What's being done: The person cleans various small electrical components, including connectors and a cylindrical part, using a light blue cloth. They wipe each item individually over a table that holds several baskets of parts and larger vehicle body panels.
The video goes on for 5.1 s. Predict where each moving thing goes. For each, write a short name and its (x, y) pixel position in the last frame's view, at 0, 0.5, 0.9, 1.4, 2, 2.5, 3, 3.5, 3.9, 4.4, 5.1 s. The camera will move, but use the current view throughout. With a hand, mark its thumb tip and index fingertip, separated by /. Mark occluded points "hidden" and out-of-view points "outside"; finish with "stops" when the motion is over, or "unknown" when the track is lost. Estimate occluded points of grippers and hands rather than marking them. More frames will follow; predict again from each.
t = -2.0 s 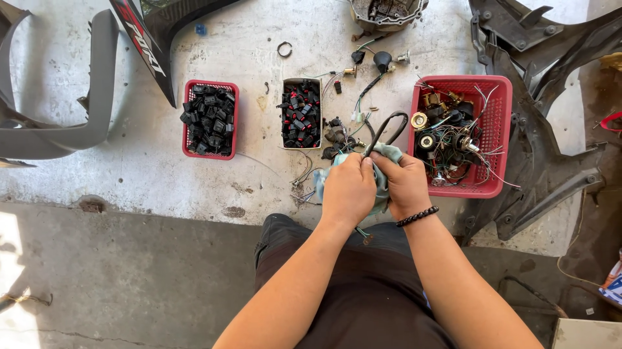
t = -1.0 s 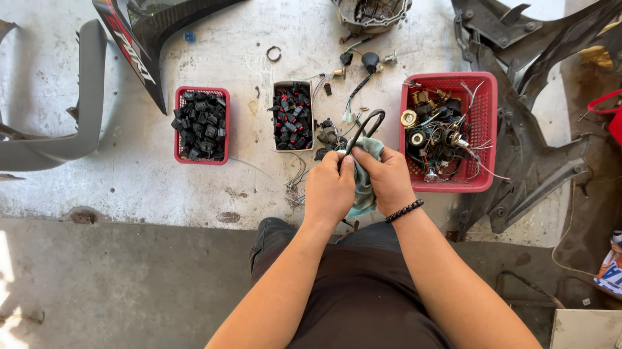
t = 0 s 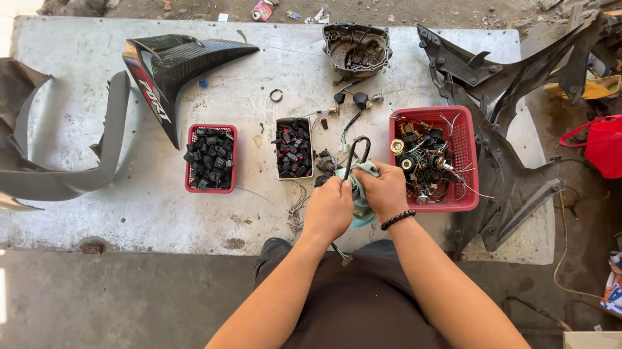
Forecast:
light blue cloth: (361, 196) (359, 198) (355, 199) (354, 208) (353, 211) (357, 197) (363, 188) (358, 207) (358, 211) (364, 203) (360, 196)
looped black cable with connectors: (353, 160) (355, 157) (350, 149) (351, 159) (350, 164) (351, 155) (353, 159) (356, 168) (359, 166) (360, 173) (352, 163)
right hand: (356, 171)/(358, 173) (353, 172)/(356, 175) (344, 167)/(347, 173) (344, 173)/(345, 180) (342, 179)/(344, 187) (349, 171)/(350, 173) (362, 157)/(360, 162) (353, 175)/(353, 181) (355, 182)/(349, 184) (368, 173)/(364, 173) (354, 170)/(353, 175)

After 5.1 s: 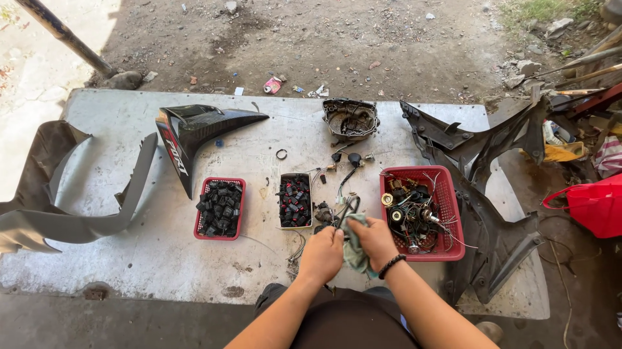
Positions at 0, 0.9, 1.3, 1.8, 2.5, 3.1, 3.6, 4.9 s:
light blue cloth: (355, 244) (357, 239) (351, 245) (351, 260) (365, 238) (356, 252) (355, 245) (342, 263)
looped black cable with connectors: (346, 212) (349, 222) (344, 216) (345, 217) (346, 214) (343, 202) (341, 203) (316, 192)
left hand: (339, 233)/(342, 245) (340, 237)/(337, 252) (339, 237)/(338, 252) (339, 238)/(335, 251) (339, 233)/(342, 234) (339, 223)/(346, 217) (338, 224)/(344, 216) (319, 210)/(324, 196)
right hand: (348, 220)/(348, 226) (362, 218)/(358, 222) (347, 225)/(348, 228) (345, 233)/(341, 233) (375, 209)/(372, 214) (358, 215)/(354, 225) (359, 216)/(352, 221) (334, 252)/(333, 251)

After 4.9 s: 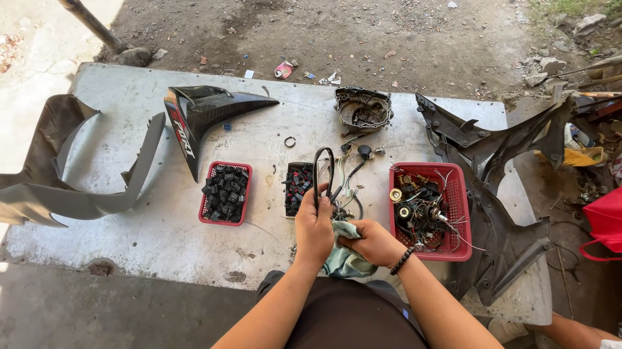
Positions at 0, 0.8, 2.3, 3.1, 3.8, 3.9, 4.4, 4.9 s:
light blue cloth: (346, 252) (355, 252) (369, 227) (359, 241) (372, 250) (376, 250) (408, 248) (445, 249)
looped black cable with connectors: (324, 179) (324, 179) (346, 192) (344, 193) (375, 203) (381, 204) (410, 211) (417, 212)
left hand: (326, 198)/(331, 184) (323, 199)/(328, 187) (338, 211)/(346, 200) (343, 208)/(342, 200) (369, 227)/(370, 218) (374, 230)/(373, 216) (402, 234)/(397, 218) (437, 242)/(431, 231)
right hand: (338, 241)/(336, 241) (352, 240)/(352, 238) (403, 189)/(394, 201) (363, 201)/(357, 210) (368, 212)/(371, 218) (374, 213)/(376, 218) (409, 212)/(411, 221) (456, 213)/(453, 220)

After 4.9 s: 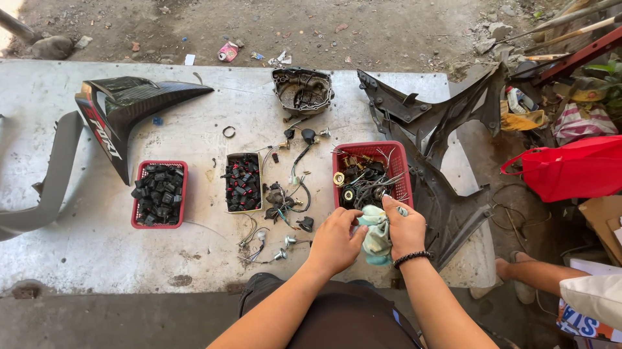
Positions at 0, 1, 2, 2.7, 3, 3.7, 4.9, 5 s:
light blue cloth: (375, 234) (305, 247) (270, 238) (274, 215) (275, 225) (272, 233) (296, 240) (298, 240)
black cylindrical socket with wires: (305, 224) hidden hidden hidden hidden hidden (282, 186) (282, 188)
left hand: (364, 229)/(360, 217) (296, 223)/(298, 225) (260, 221)/(265, 214) (267, 207)/(269, 199) (269, 211)/(269, 206) (268, 215)/(273, 208) (280, 201)/(286, 208) (280, 202)/(286, 211)
right hand: (387, 196)/(387, 202) (310, 200)/(301, 208) (269, 209)/(267, 215) (275, 192)/(273, 199) (278, 204)/(279, 202) (271, 214)/(275, 213) (296, 217)/(292, 216) (300, 214)/(295, 214)

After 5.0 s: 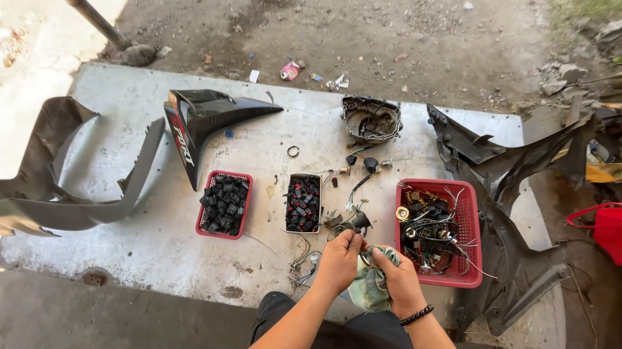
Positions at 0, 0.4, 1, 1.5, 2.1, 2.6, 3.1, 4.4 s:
light blue cloth: (371, 281) (368, 295) (390, 277) (370, 280) (379, 269) (374, 271) (366, 272) (374, 271)
black cylindrical socket with wires: (360, 222) (360, 236) (373, 248) (371, 250) (368, 244) (362, 248) (361, 250) (365, 239)
left hand: (359, 238)/(363, 248) (356, 252)/(363, 256) (361, 256)/(371, 262) (363, 254)/(370, 265) (356, 246)/(366, 259) (352, 246)/(358, 265) (355, 251)/(362, 266) (351, 241)/(363, 258)
right hand: (376, 253)/(368, 251) (375, 262)/(369, 269) (404, 232)/(398, 244) (381, 245)/(368, 242) (403, 238)/(393, 234) (368, 254)/(369, 240) (362, 264)/(371, 261) (401, 237)/(397, 232)

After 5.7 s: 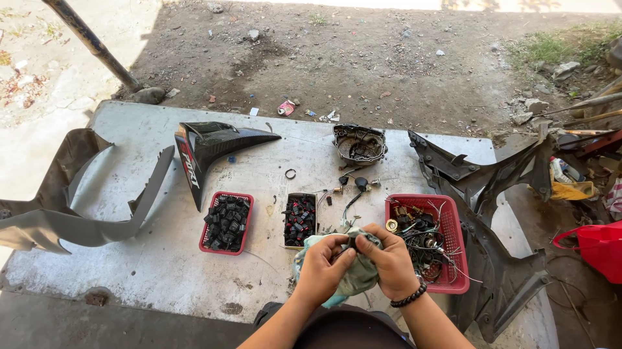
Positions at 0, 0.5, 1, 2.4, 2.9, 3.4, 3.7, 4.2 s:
right hand: (360, 241)/(357, 236) (355, 245)/(355, 241) (362, 234)/(352, 237) (361, 250)/(355, 238) (361, 243)/(354, 229) (362, 241)/(355, 230) (378, 228)/(370, 223) (356, 251)/(356, 233)

